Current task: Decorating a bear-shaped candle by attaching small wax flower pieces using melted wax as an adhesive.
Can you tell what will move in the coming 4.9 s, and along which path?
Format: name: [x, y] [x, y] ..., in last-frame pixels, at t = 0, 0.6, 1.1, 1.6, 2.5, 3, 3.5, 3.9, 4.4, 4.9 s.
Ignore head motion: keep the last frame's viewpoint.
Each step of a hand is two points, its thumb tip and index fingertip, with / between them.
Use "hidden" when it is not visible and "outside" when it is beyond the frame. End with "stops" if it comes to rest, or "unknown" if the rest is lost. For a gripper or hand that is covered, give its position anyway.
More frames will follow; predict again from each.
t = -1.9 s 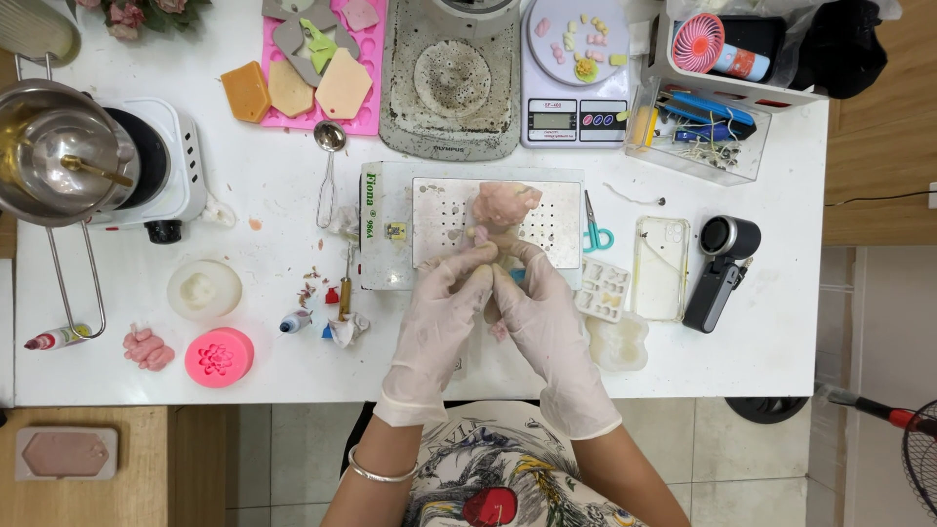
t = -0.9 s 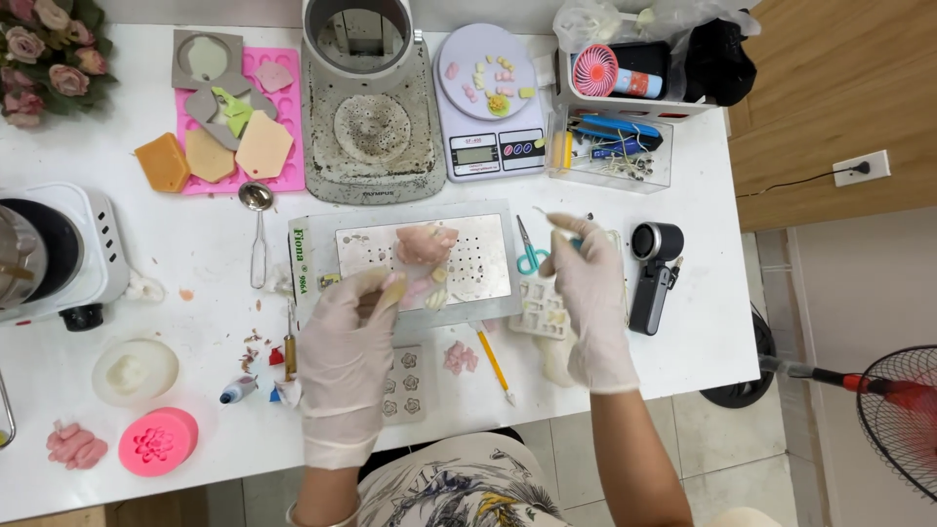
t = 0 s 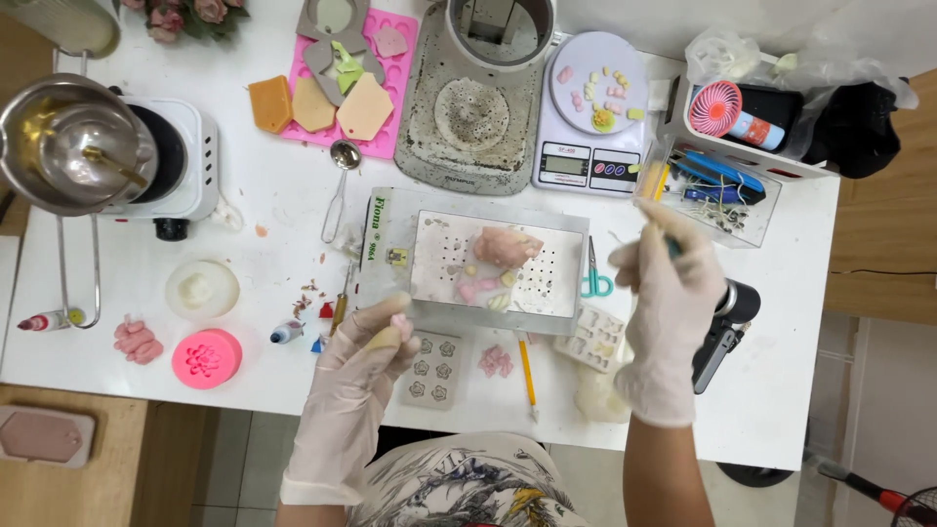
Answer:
small pink wax flower: [400, 324] hidden hidden hidden hidden hidden hidden outside [46, 157] [58, 158]
long gold spoon: [114, 165] [114, 165] [82, 146] [105, 106] [193, 139] [164, 138] [140, 133] [15, 102] outside outside
steel melting pot with wire handle: [73, 145] [73, 145] [73, 145] [73, 145] [155, 144] [115, 139] [92, 136] stops
small teal-handled tool: [672, 246] [205, 212] hidden hidden hidden hidden hidden hidden hidden hidden
left hand: [394, 332]/[399, 306] [104, 396]/[132, 363] [22, 288]/[58, 270] [69, 284]/[98, 260] [149, 280]/[135, 268] [118, 263]/[139, 268] [56, 257]/[100, 253] outside outside/[42, 133] [12, 160]/[46, 135]
right hand: [648, 227]/[647, 210] [157, 227]/[202, 170] [75, 139]/[95, 129] [97, 89]/[110, 91] [224, 130]/[221, 129] [206, 119]/[203, 127] [187, 110]/[181, 119] [86, 66]/[91, 76] outside/[5, 78] outside

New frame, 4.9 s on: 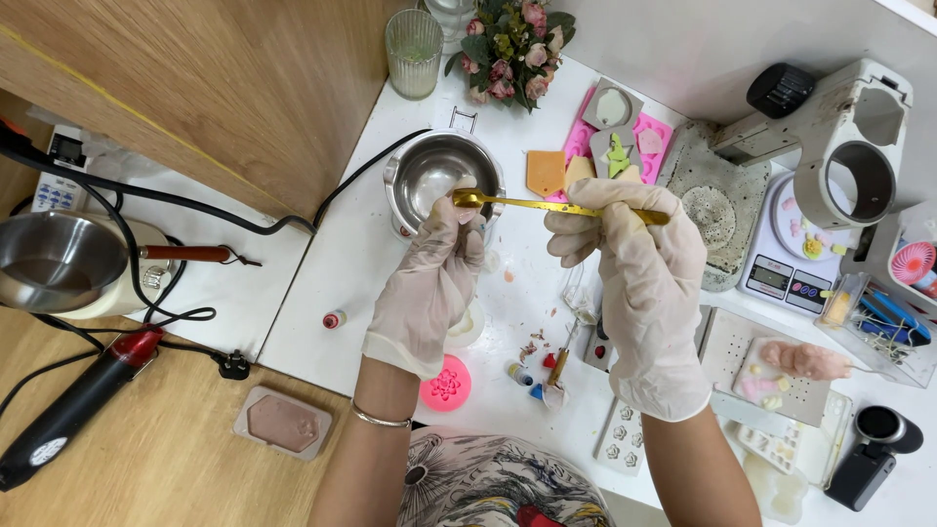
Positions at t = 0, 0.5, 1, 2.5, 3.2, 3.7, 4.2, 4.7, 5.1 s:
small pink wax flower: [463, 212] [463, 228] [559, 263] hidden [778, 386] [765, 378] [765, 376] [779, 380] hidden
long gold spoon: [556, 206] [584, 179] [482, 201] stops
small teal-handled tool: hidden hidden [578, 267] outside [851, 463] [790, 401] [786, 400] [820, 414] [827, 370]
left hand: [441, 210]/[460, 192] [453, 224]/[467, 210] [547, 258]/[565, 240] [746, 400]/[784, 392] [745, 399]/[750, 378] [765, 404]/[767, 378] [760, 399]/[759, 376] [753, 392]/[768, 362] [756, 395]/[772, 318]
right hand: [623, 214]/[598, 198] [646, 173]/[615, 170] [560, 268]/[560, 240] [872, 520]/[857, 503] [805, 449]/[815, 424] [748, 402]/[769, 373] [745, 396]/[764, 382] [764, 398]/[784, 386] [742, 371]/[898, 340]

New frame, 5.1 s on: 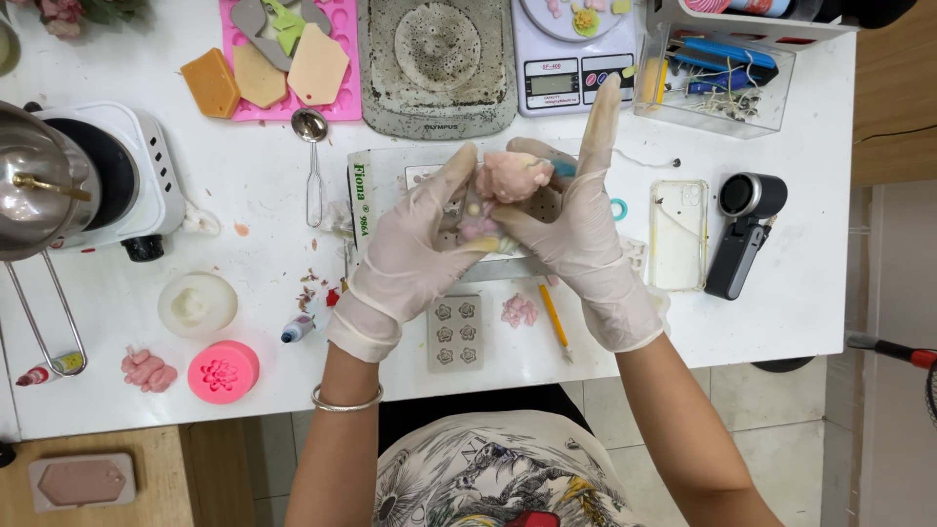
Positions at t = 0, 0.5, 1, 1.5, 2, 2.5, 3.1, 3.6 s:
small teal-handled tool: [564, 168] [560, 164] [568, 240] [550, 240] [529, 247] [540, 249] [594, 251] [603, 250]
left hand: [491, 242]/[464, 143] [498, 236]/[480, 158] [492, 215]/[478, 160] [489, 215]/[486, 166] [489, 218]/[484, 163] [495, 215]/[483, 166] [506, 210]/[483, 181] [518, 215]/[485, 180]
right hand: [490, 214]/[616, 90] [493, 216]/[595, 78] [536, 238]/[581, 181] [513, 240]/[529, 201] [516, 243]/[527, 200] [517, 247]/[531, 214] [563, 248]/[587, 217] [572, 246]/[597, 214]

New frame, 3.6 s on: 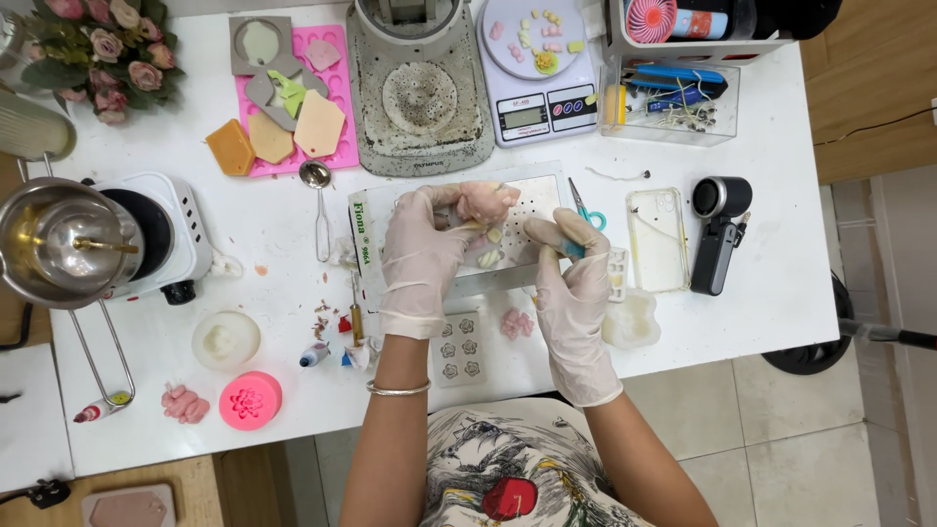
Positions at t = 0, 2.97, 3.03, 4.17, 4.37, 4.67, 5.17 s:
small teal-handled tool: [571, 249] hidden hidden hidden hidden [586, 222] [589, 227]
left hand: [492, 225]/[462, 198] [360, 434]/[340, 407] [375, 411]/[355, 385] [465, 267]/[451, 220] [476, 252]/[448, 214] [494, 232]/[469, 224] [491, 243]/[474, 230]
right hand: [544, 249]/[561, 217] outside outside [464, 225]/[489, 234] [520, 219]/[524, 230] [557, 209]/[558, 218] [562, 215]/[562, 221]

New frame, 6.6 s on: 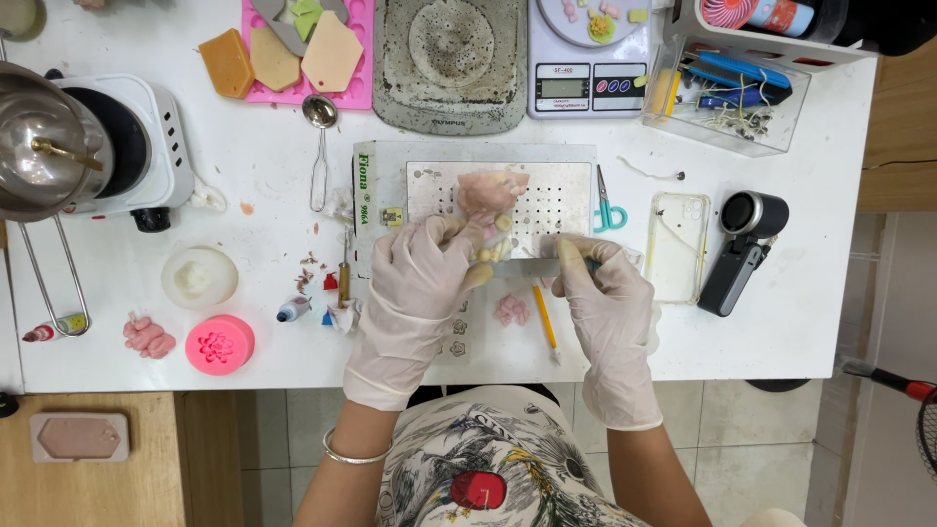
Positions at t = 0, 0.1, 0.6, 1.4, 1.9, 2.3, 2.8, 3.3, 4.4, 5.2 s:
small pale yellow wax piece: hidden hidden [428, 292] [111, 277] [164, 261] [165, 258] [162, 261] outside outside outside
long gold spoon: [67, 154] [67, 154] [64, 152] [59, 148] [58, 97] [127, 115] [85, 115] outside outside outside
steel melting pot with wire handle: [40, 145] [40, 145] [40, 145] [40, 145] [80, 134] [96, 122] [90, 134] [26, 141] stops
small teal-handled tool: [591, 265] [591, 266] [587, 283] [110, 122] hidden hidden hidden hidden hidden hidden
left hand: [482, 262]/[472, 232] [488, 268]/[481, 228] [442, 313]/[428, 282] [104, 295]/[110, 278] [171, 275]/[162, 263] [171, 273]/[153, 261] [173, 278]/[160, 266] outside outside outside
right hand: [564, 247]/[560, 248] [563, 248]/[559, 249] [555, 266]/[554, 255] [72, 135]/[93, 128] [77, 91]/[80, 94] [165, 91]/[162, 105] [148, 76]/[139, 97] outside outside outside

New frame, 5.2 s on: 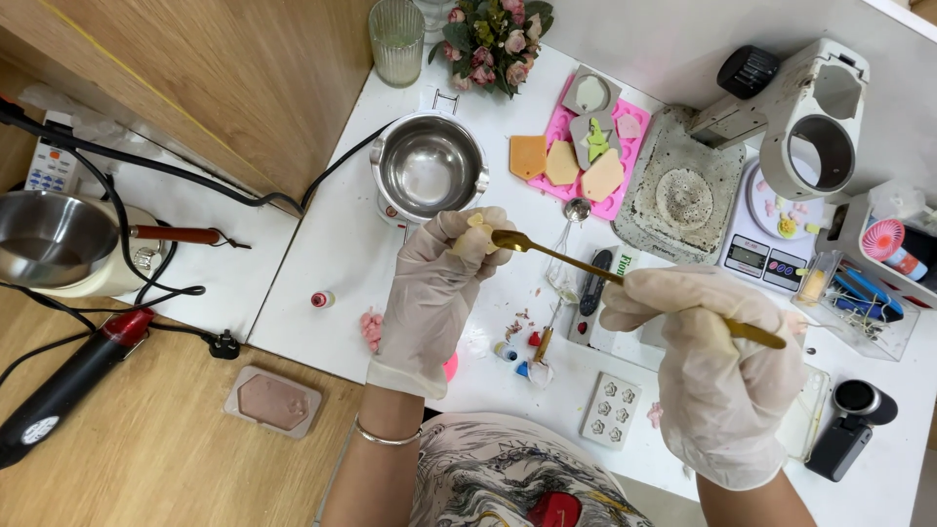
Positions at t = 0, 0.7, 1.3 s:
small pale yellow wax piece: [482, 230] [505, 265] [691, 362]
long gold spoon: [630, 283] [468, 196] [521, 210]
left hand: [477, 233]/[485, 231] [494, 269]/[512, 250] [682, 361]/[684, 346]
right hand: [700, 328]/[650, 295] [478, 187]/[467, 185] [781, 467]/[770, 449]

